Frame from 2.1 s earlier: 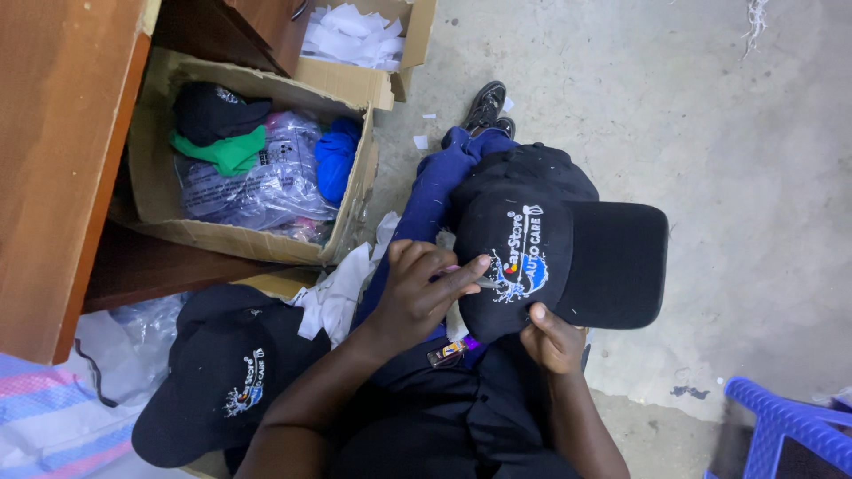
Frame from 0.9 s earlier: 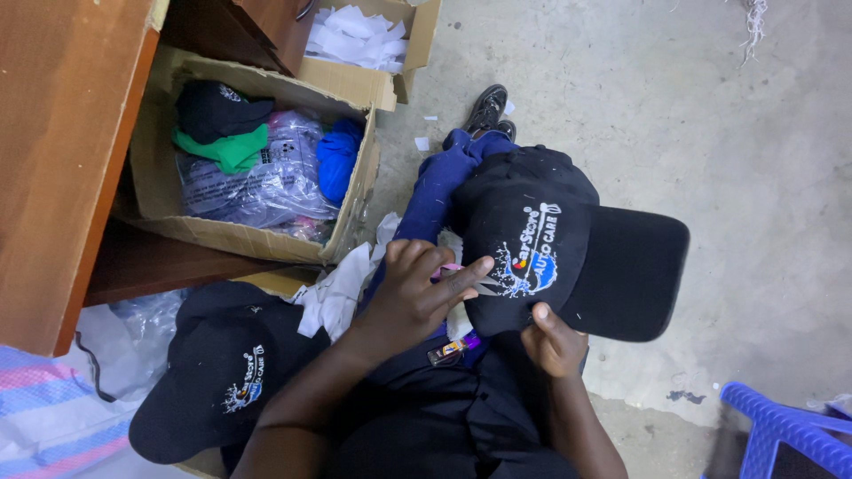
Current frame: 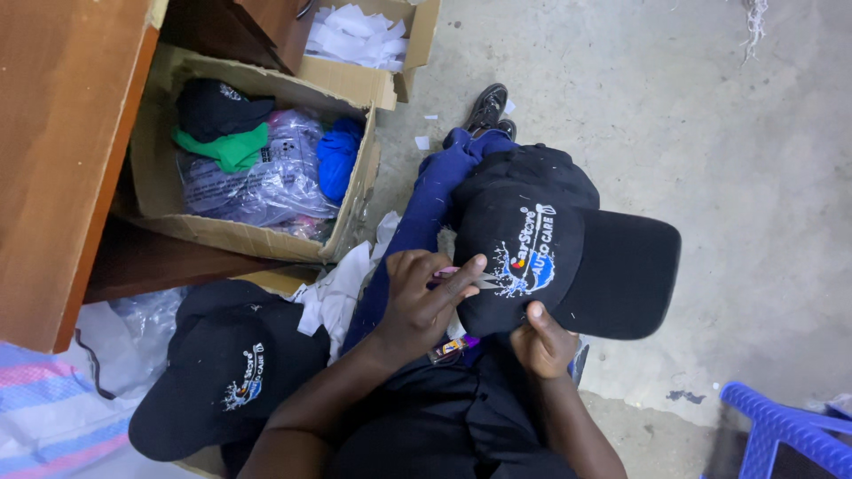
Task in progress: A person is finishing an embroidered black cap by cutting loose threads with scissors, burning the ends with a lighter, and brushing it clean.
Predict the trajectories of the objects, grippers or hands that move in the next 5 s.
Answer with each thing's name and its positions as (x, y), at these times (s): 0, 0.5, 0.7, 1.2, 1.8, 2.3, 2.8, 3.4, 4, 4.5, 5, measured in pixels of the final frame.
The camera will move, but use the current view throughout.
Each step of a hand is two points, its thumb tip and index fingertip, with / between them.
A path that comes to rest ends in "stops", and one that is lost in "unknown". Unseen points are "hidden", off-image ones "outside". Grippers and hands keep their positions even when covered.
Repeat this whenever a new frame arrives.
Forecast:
right hand: (534, 309)/(565, 272) (534, 301)/(564, 265) (535, 297)/(565, 263) (532, 296)/(562, 258) (533, 299)/(559, 265) (525, 298)/(552, 259) (525, 297)/(550, 260) (528, 297)/(552, 261) (527, 298)/(549, 265) (531, 301)/(556, 265) (522, 311)/(547, 277)

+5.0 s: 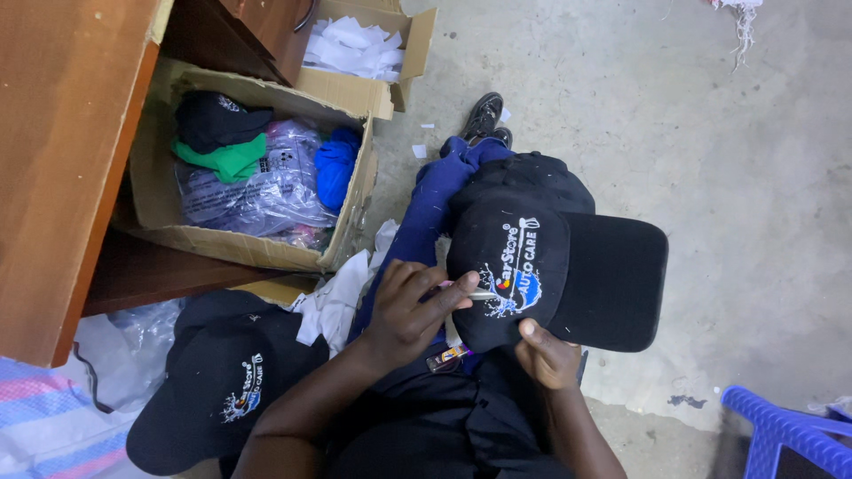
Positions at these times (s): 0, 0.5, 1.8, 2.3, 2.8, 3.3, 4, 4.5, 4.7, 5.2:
black embroidered cap: (550, 275) (530, 251) (540, 242) (540, 232) (542, 264) (538, 270) (508, 261) (517, 273) stops
small pink thread scissors: (467, 291) hidden (475, 328) (497, 350) (412, 292) (404, 290) (393, 252) (453, 267) stops
left hand: (470, 307)/(479, 284) (473, 414)/(492, 422) (498, 314)/(519, 297) (508, 338)/(521, 328) (436, 287)/(455, 248) (432, 277)/(442, 247) (401, 238)/(400, 199) (466, 288)/(474, 254) stops
right hand: (520, 320)/(544, 286) (510, 302)/(516, 282) (524, 292)/(530, 277) (532, 279)/(545, 254) (486, 298)/(475, 290) (490, 305)/(478, 298) (514, 321)/(504, 315) (516, 332)/(507, 324) (512, 332)/(505, 324) (506, 336)/(500, 324)

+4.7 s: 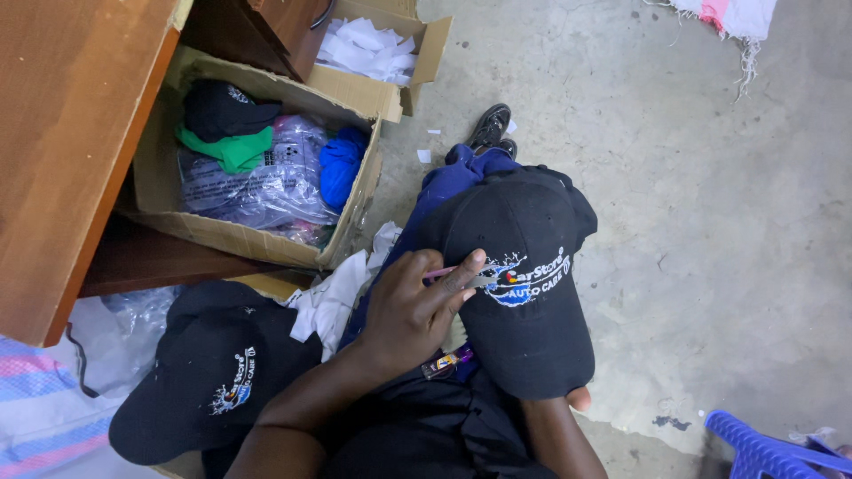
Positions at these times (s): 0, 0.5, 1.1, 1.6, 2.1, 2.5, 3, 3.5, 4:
right hand: (509, 343)/(502, 334) (502, 346)/(497, 334) (501, 358)/(498, 342) (498, 367)/(498, 346) (497, 376)/(499, 349) (493, 383)/(496, 350) (493, 389)/(498, 349) (494, 397)/(499, 349) (496, 404)/(501, 346)

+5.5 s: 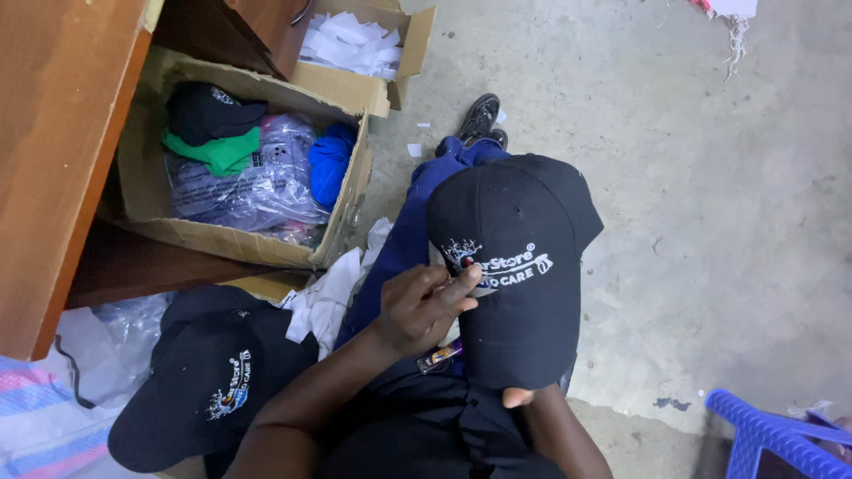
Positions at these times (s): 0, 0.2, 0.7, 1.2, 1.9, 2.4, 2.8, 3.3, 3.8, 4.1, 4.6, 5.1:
small pink thread scissors: (466, 289) (460, 288) (462, 286) (471, 293) (465, 289) (468, 287) (473, 292) (476, 298) (481, 301) (479, 300) (469, 293) (469, 295)
left hand: (473, 306)/(481, 278) (480, 302)/(482, 282) (467, 307)/(482, 282) (473, 314)/(488, 285) (470, 308)/(489, 282) (474, 307)/(490, 285) (477, 308)/(492, 287) (481, 314)/(494, 286) (485, 319)/(499, 288) (486, 316)/(500, 288) stops

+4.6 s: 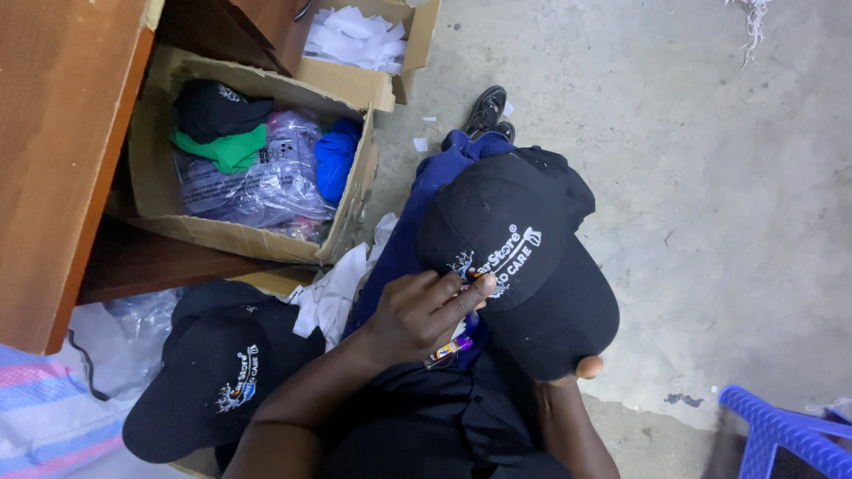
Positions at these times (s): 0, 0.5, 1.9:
small pink thread scissors: (467, 293) (467, 295) (409, 253)
left hand: (479, 308)/(498, 287) (482, 310)/(496, 292) (431, 263)/(431, 215)

